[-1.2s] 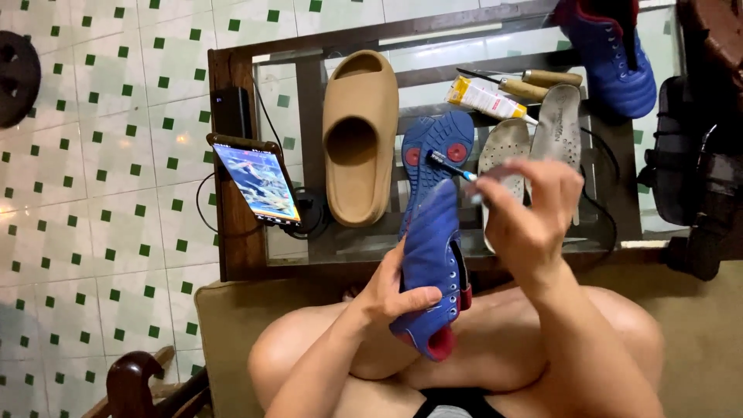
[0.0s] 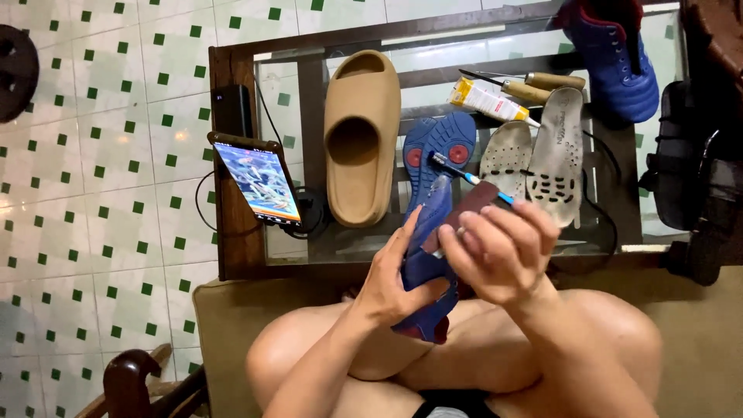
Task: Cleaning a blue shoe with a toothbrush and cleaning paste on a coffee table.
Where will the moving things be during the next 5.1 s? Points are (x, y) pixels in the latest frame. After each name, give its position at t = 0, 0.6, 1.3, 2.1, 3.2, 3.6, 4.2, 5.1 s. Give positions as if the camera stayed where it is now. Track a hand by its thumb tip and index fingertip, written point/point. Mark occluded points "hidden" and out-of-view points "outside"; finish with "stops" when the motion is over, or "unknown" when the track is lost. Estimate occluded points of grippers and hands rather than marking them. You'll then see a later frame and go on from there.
blue shoe with red lining: (430, 262) (426, 259) (422, 259) (423, 253) (428, 270) (432, 278) (419, 275) (410, 265)
reddish-brown sandpaper strip: (461, 214) (479, 193) (463, 197) (471, 202) (464, 206) (476, 182) (455, 216) (456, 205)
left hand: (446, 287)/(419, 205) (441, 280)/(413, 201) (446, 282)/(412, 203) (442, 279)/(406, 206) (443, 296)/(421, 217) (448, 297)/(428, 217) (436, 295)/(408, 221) (424, 284)/(395, 217)
right hand: (457, 221)/(445, 239) (471, 189)/(464, 197) (461, 189)/(452, 199) (460, 212)/(451, 226) (459, 212)/(451, 220) (473, 179)/(463, 196) (454, 235)/(436, 235) (450, 213)/(470, 217)

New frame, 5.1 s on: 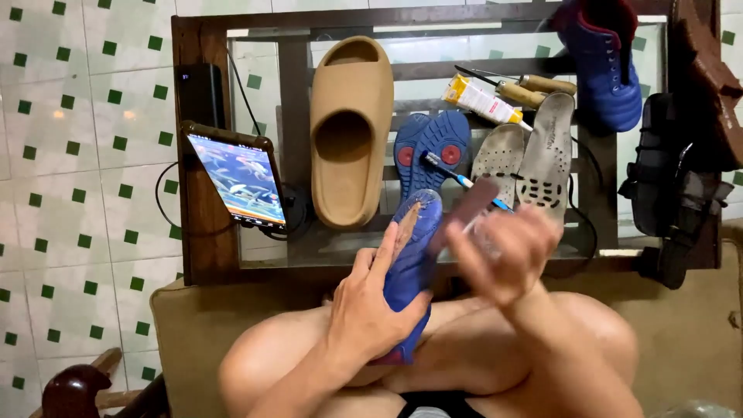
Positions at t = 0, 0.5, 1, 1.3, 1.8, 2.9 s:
blue shoe with red lining: (409, 274) (413, 273) (426, 273) (436, 275) (448, 299) (458, 262)
reddish-brown sandpaper strip: (463, 214) (467, 189) (488, 209) (508, 203) (519, 238) (488, 225)
left hand: (424, 295)/(393, 221) (429, 294)/(395, 222) (437, 301)/(419, 222) (445, 306)/(431, 225) (452, 330)/(469, 247) (315, 216)/(251, 189)
right hand: (455, 220)/(480, 228) (463, 184)/(457, 191) (475, 224)/(469, 227) (495, 214)/(493, 217) (478, 252)/(501, 245) (487, 237)/(482, 234)

